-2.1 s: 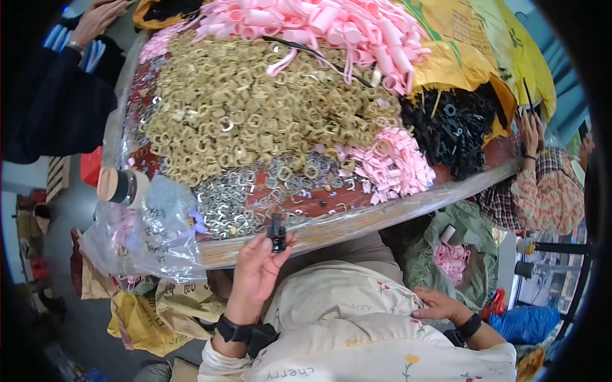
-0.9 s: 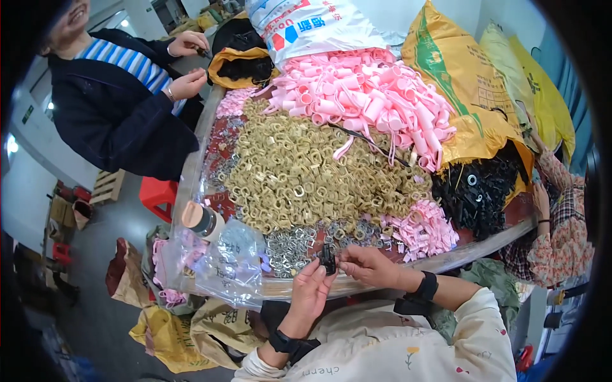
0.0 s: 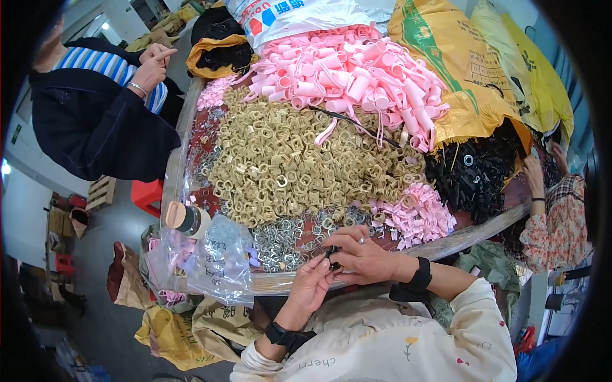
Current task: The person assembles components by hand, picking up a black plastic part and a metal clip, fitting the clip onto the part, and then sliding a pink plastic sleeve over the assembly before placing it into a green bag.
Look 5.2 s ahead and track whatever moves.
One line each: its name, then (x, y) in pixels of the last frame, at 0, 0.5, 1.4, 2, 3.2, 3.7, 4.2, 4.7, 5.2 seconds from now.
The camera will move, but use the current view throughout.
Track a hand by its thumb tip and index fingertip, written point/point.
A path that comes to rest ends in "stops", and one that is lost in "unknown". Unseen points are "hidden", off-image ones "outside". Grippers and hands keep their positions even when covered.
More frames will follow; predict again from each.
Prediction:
black plastic part: (333, 257) (326, 248) (334, 252) (332, 252) (337, 255) (335, 255) (334, 256) (310, 249) (318, 236)
small metal clip: hidden hidden (345, 248) (343, 248) (339, 265) (334, 264) (335, 266) (311, 257) (320, 244)
left hand: (324, 262)/(334, 252) (318, 260)/(326, 249) (327, 261)/(331, 251) (325, 260)/(331, 250) (331, 264)/(337, 257) (326, 263)/(335, 254) (327, 266)/(334, 257) (306, 260)/(313, 253) (314, 247)/(319, 237)
right hand: (340, 278)/(330, 261) (344, 261)/(341, 245) (350, 254)/(351, 254) (350, 252)/(352, 253) (347, 268)/(348, 265) (343, 268)/(345, 264) (344, 269)/(344, 264) (337, 243)/(338, 235) (341, 229)/(341, 222)

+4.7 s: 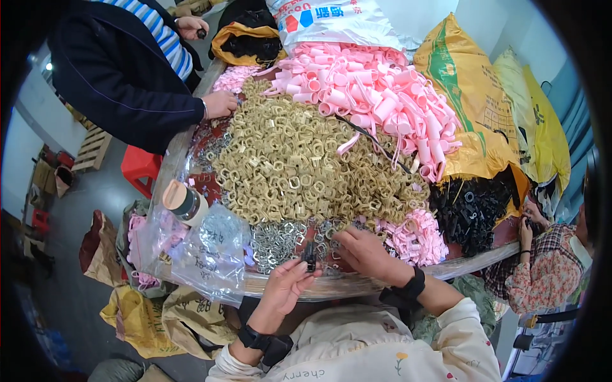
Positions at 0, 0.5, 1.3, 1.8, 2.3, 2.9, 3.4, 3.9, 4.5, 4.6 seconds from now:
black plastic part: (310, 256) (319, 244) (332, 251) (336, 260) (335, 263) (338, 255) (349, 255) (357, 253) (354, 259) (355, 261)
small metal clip: (310, 265) (320, 253) hidden hidden hidden hidden hidden hidden hidden hidden
tan plastic ring piece: hidden hidden (351, 261) (337, 268) (333, 269) (337, 263) (348, 261) (355, 262) (357, 265) (358, 266)
small pink plastic button: hidden hidden hidden hidden hidden hidden (399, 228) (382, 260) (361, 265) (361, 264)
left hand: (304, 266)/(311, 261) (314, 255)/(320, 246) (324, 261)/(332, 252) (327, 270)/(335, 260) (326, 268)/(334, 263) (331, 262)/(338, 257) (342, 260)/(348, 256) (350, 262)/(355, 257) (349, 267)/(354, 258) (350, 268)/(355, 259)
right hand: (337, 254)/(339, 246) (341, 241)/(343, 234) (357, 260)/(358, 259) (344, 264)/(347, 263) (365, 258)/(368, 254) (401, 229)/(401, 225) (406, 223)/(404, 225) (389, 254)/(388, 248) (363, 267)/(362, 252) (363, 267)/(363, 252)

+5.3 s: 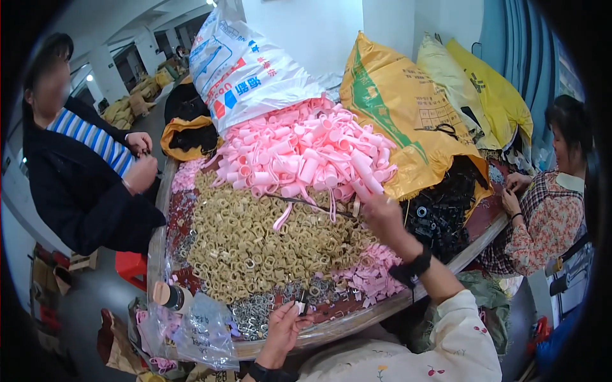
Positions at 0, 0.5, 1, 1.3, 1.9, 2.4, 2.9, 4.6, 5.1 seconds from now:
black plastic part: (303, 301) (220, 289) (315, 295) (316, 311) (317, 315) (337, 319) (352, 311) hidden hidden
tan plastic ring piece: (300, 308) (217, 297) (306, 300) (317, 314) hidden hidden hidden hidden hidden
small pink plastic button: (299, 307) (216, 296) (307, 299) (317, 313) hidden hidden hidden hidden hidden
pink plastic sleeve with loop: (363, 193) (374, 210) (379, 241) (339, 306) (337, 314) (357, 322) (368, 318) hidden hidden
long black strap: (311, 203) (311, 203) (311, 203) (311, 203) (311, 203) (311, 203) (311, 203) (322, 229) (401, 191)
left hand: (294, 307)/(303, 304) (211, 296)/(220, 280) (301, 299)/(307, 289) (315, 314)/(321, 303) (321, 316)/(318, 297) (339, 321)/(330, 293) (355, 321)/(347, 291) (320, 311)/(324, 300) (337, 304)/(340, 296)
right hand: (367, 214)/(365, 206) (376, 221)/(378, 201) (386, 238)/(375, 236) (336, 318)/(328, 300) (331, 329)/(321, 305) (358, 345)/(327, 309) (368, 338)/(348, 299) (328, 235)/(332, 231) (436, 210)/(431, 210)

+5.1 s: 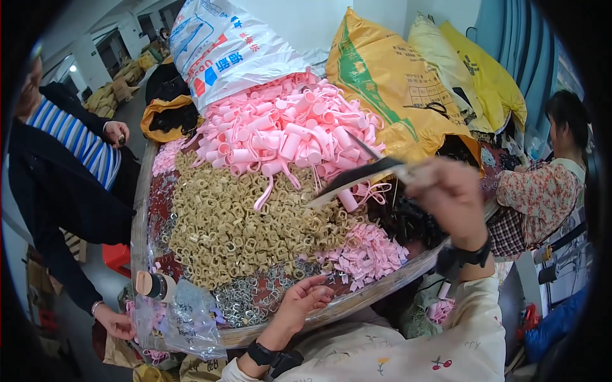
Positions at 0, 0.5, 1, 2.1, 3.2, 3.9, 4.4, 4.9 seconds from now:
long black strap: (387, 167) (496, 123) hidden hidden hidden hidden hidden hidden
black plastic part: hidden hidden hidden hidden (402, 224) (323, 337) (299, 321) (302, 316)
left hand: (321, 289)/(324, 279) (344, 264)/(339, 243) (427, 320)/(444, 279) outside/(396, 340) (294, 331)/(312, 323) (324, 328)/(335, 323) (305, 326)/(306, 322) (318, 316)/(313, 312)

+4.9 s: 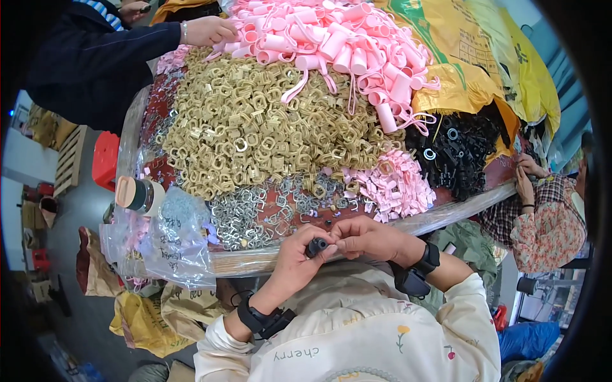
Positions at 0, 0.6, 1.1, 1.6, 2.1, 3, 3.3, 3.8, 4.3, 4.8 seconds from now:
black plastic part: (317, 246) (312, 230) (319, 236) (316, 237) (302, 234) (311, 219) (308, 213) (294, 221) (286, 218) (287, 224)
small metal clip: hidden hidden hidden hidden hidden hidden (322, 208) (307, 217) (303, 226) (292, 231)
left hand: (336, 248)/(331, 242) (326, 231)/(328, 227) (308, 234)/(321, 224) (315, 241)/(327, 232) (296, 243)/(307, 231) (307, 231)/(314, 219) (305, 227)/(312, 212) (287, 234)/(296, 217) (279, 232)/(288, 217) (277, 238)/(288, 225)
right hand: (338, 247)/(333, 248) (336, 235)/(337, 233) (333, 242)/(330, 237) (325, 246)/(324, 240) (347, 227)/(347, 218) (344, 210)/(344, 204) (328, 208)/(328, 201) (313, 217)/(315, 219) (310, 221)/(311, 219) (296, 231)/(300, 229)

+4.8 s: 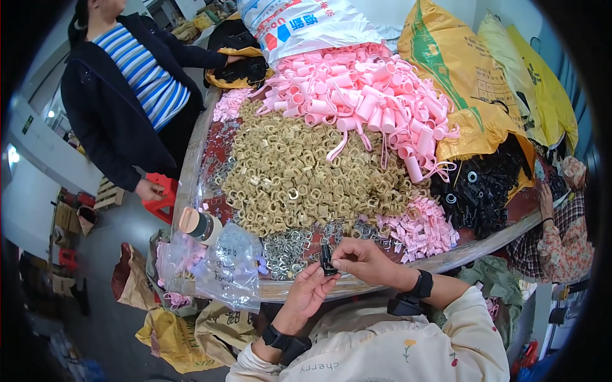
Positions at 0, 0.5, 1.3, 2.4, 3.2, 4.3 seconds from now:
black plastic part: (328, 260) (318, 262) (308, 269) (303, 276) (303, 269) (312, 269)
small metal clip: (332, 265) (320, 267) (310, 284) (309, 288) (317, 270) (315, 272)
left hand: (318, 271)/(329, 261) (309, 271)/(319, 263) (298, 280)/(305, 268) (295, 287)/(302, 273) (297, 282)/(307, 265) (302, 279)/(310, 268)
right hand: (336, 264)/(338, 263) (324, 265)/(325, 265) (324, 285)/(316, 288) (325, 291)/(317, 296) (320, 267)/(323, 267) (321, 268)/(325, 267)

